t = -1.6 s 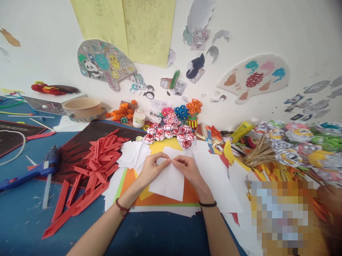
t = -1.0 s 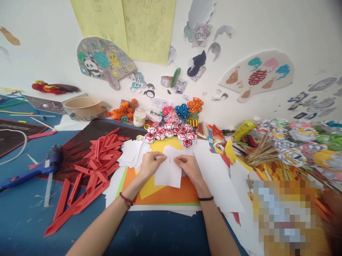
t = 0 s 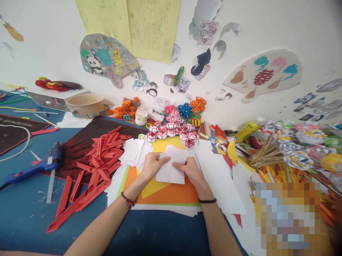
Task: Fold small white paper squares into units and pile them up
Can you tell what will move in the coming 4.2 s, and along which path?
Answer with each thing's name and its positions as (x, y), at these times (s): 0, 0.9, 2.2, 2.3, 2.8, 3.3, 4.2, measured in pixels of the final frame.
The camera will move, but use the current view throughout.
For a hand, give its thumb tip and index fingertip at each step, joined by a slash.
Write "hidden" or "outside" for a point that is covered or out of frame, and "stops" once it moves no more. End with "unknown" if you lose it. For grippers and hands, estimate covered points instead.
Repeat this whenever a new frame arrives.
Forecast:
white paper square: (172, 167) (174, 160) (177, 154) (176, 153) (173, 153) (137, 150) hidden
white paper square: hidden (169, 174) (169, 174) (169, 174) (169, 174) (169, 174) (175, 155)
left hand: (170, 157)/(168, 162) (172, 159)/(169, 160) (170, 159)/(168, 163) (168, 156)/(166, 159) (169, 155)/(164, 161) (136, 144)/(127, 147) (171, 153)/(169, 153)
right hand: (174, 164)/(173, 159) (176, 163)/(175, 158) (178, 162)/(178, 161) (181, 160)/(182, 159) (178, 156)/(170, 163) (178, 158)/(179, 154) (185, 153)/(185, 150)

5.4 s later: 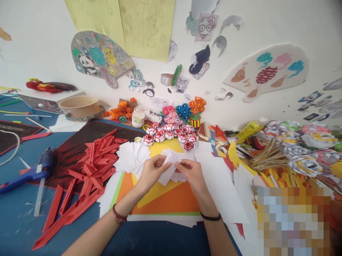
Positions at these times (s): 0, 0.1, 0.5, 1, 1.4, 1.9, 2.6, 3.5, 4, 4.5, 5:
white paper square: (168, 172) (168, 172) (168, 173) (168, 173) (168, 173) (167, 181) (168, 184) (169, 182) (169, 178) (173, 175) (175, 171)
left hand: (171, 163)/(171, 161) (171, 162)/(171, 162) (170, 162)/(170, 163) (170, 162)/(170, 164) (171, 163)/(170, 164) (165, 159)/(164, 164) (166, 161)/(159, 173) (170, 165)/(162, 176) (170, 164)/(160, 175) (172, 167)/(161, 177) (171, 167)/(162, 177)
right hand: (176, 163)/(175, 164) (177, 162)/(176, 166) (178, 161)/(176, 166) (179, 161)/(176, 168) (179, 161)/(176, 169) (175, 164)/(174, 174) (176, 165)/(177, 176) (180, 163)/(182, 175) (180, 161)/(182, 173) (184, 159)/(185, 171) (187, 157)/(188, 169)

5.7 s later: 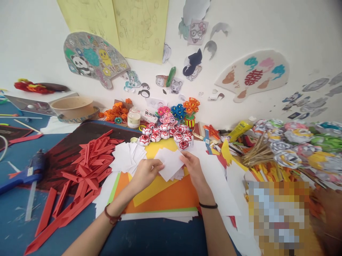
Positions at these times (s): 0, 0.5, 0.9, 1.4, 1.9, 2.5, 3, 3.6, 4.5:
white paper square: (171, 165) (169, 178) (167, 180) (181, 169) (170, 169) (166, 177) (160, 173) (155, 165) (171, 173)
left hand: (164, 165)/(162, 173) (168, 168)/(165, 175) (164, 167)/(160, 174) (161, 170)/(158, 179) (161, 163)/(161, 159) (159, 165)/(159, 167) (152, 160)/(153, 160) (146, 155)/(145, 155) (164, 176)/(166, 171)
right hand: (181, 156)/(178, 156) (171, 163)/(172, 166) (171, 163)/(173, 168) (197, 156)/(196, 160) (183, 158)/(184, 161) (167, 175)/(166, 178) (172, 175)/(172, 182) (182, 174)/(182, 180) (168, 174)/(166, 159)

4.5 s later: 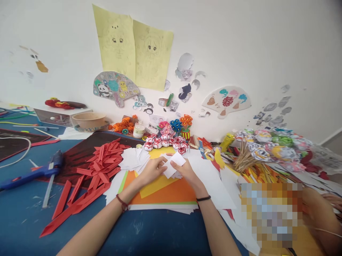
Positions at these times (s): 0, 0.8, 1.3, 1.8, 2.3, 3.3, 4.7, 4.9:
white paper square: (174, 164) (173, 161) (169, 161) (167, 167) (169, 165) (170, 179) (153, 154) (165, 157)
left hand: (168, 167)/(170, 164) (174, 172)/(171, 156) (166, 159)/(168, 158) (166, 160)/(169, 161) (166, 162)/(168, 156) (168, 172)/(168, 177) (146, 146)/(148, 148) (157, 151)/(158, 154)
right hand: (172, 162)/(169, 154) (171, 160)/(174, 168) (175, 160)/(175, 163) (171, 165)/(168, 160) (171, 165)/(170, 164) (174, 166)/(176, 168) (176, 168)/(176, 172) (171, 166)/(169, 165)

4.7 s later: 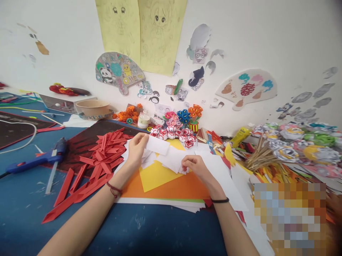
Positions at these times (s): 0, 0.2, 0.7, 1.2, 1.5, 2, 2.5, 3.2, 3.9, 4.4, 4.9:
white paper square: (158, 146) (171, 150) (181, 156) (178, 168) (177, 166) (172, 166) (172, 169) (172, 184) (173, 179) (171, 176) (171, 176)
left hand: (150, 137)/(152, 139) (162, 144)/(163, 147) (178, 166)/(178, 151) (178, 164)/(178, 151) (181, 174)/(180, 150) (172, 159)/(174, 156) (175, 163)/(176, 162) (175, 163)/(176, 166) (174, 160)/(173, 163) (171, 160)/(170, 161) (171, 161)/(169, 162)
right hand: (183, 163)/(182, 167) (177, 161)/(175, 159) (180, 156)/(183, 164) (181, 164)/(180, 166) (180, 167)/(177, 168) (180, 165)/(180, 168) (180, 159)/(179, 154) (177, 165)/(176, 168) (179, 162)/(178, 164) stops

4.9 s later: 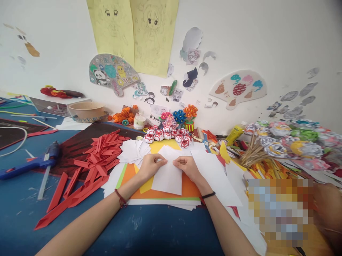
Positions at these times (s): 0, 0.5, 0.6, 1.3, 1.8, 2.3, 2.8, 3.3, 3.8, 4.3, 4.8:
white paper square: (168, 176) (168, 176) (167, 176) (168, 169) (169, 168) (170, 168) (170, 164) (172, 161) (170, 158) (170, 155) (171, 155)
left hand: (167, 161)/(166, 162) (167, 161)/(167, 162) (167, 161)/(167, 163) (165, 156)/(165, 156) (167, 157)/(164, 162) (166, 158)/(154, 164) (166, 156)/(165, 159) (166, 157)/(160, 164) (164, 155)/(161, 159) (167, 158)/(164, 161) (164, 157)/(162, 162)
right hand: (174, 163)/(174, 165) (174, 163)/(174, 166) (174, 163)/(174, 166) (176, 161)/(174, 152) (176, 163)/(173, 161) (176, 163)/(173, 161) (177, 160)/(175, 158) (178, 162)/(176, 160) (178, 162)/(175, 160) (177, 162)/(175, 159) (179, 158)/(178, 156)

